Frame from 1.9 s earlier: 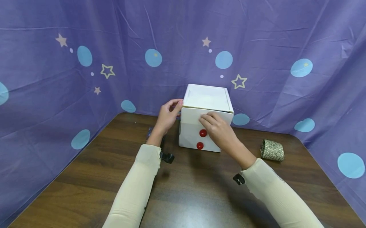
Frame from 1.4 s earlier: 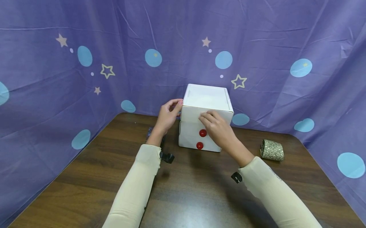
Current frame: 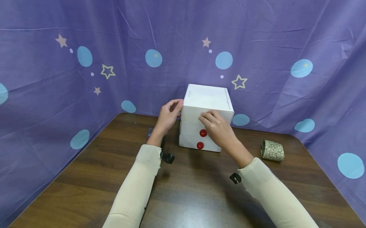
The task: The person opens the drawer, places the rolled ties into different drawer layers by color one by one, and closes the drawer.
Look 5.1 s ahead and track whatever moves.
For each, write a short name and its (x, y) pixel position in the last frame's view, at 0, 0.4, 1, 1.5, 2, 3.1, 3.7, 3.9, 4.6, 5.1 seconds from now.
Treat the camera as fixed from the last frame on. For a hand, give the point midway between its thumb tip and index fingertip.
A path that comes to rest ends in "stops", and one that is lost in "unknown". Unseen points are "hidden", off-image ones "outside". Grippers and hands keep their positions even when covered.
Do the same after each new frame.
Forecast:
right hand: (198, 119) (197, 122) (195, 131) (196, 135) (197, 133) (196, 134) (197, 135) (197, 136) (196, 137) (195, 140)

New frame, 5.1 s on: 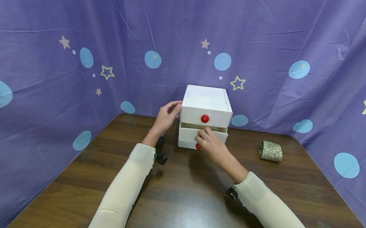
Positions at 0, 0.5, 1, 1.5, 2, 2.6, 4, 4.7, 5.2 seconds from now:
white drawer with red knob: (203, 136) (203, 136) (203, 137) (203, 137) (203, 138) (203, 139) (202, 142) stops
right hand: (194, 140) (195, 142) (195, 142) (194, 143) (194, 145) (194, 147) (195, 153) (195, 155) (195, 156)

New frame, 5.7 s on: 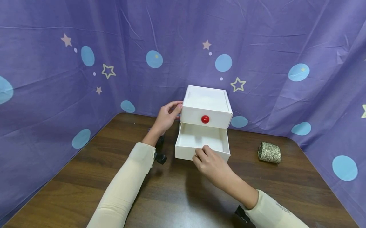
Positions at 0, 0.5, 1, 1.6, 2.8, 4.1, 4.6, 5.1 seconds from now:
right hand: (195, 157) (194, 159) (195, 161) (193, 164) (189, 168) (237, 140) (250, 142) (256, 146)

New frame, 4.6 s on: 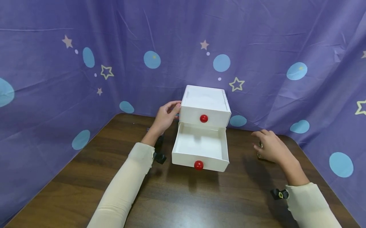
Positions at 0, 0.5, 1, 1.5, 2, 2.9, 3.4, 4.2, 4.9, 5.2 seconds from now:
green patterned rolled tie: (267, 151) (267, 150) (267, 150) (267, 150) (268, 148) (269, 144) (267, 136) (257, 134) (241, 136) (232, 137)
right hand: (248, 141) (255, 145) (257, 149) (259, 151) (261, 148) (263, 144) (262, 138) (252, 135) (236, 136) (226, 137)

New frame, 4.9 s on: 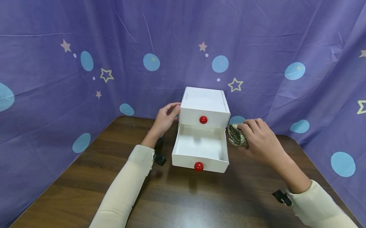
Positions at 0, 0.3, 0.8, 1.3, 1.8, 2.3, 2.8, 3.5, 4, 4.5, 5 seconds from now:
green patterned rolled tie: (240, 136) (230, 137) (217, 139) (209, 141) (208, 142) (209, 143) stops
right hand: (235, 136) (225, 137) (213, 139) (205, 141) (204, 143) (204, 143) (201, 148) (202, 149) (201, 145) (193, 149) (186, 159)

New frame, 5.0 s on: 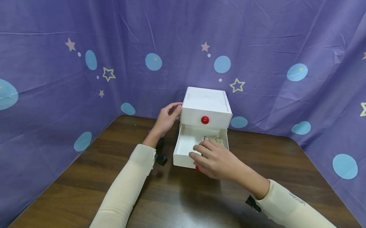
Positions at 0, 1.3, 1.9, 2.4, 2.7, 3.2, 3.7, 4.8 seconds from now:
right hand: (188, 159) (190, 167) (192, 166) (192, 163) (193, 161) (193, 161) (193, 158) (193, 152)

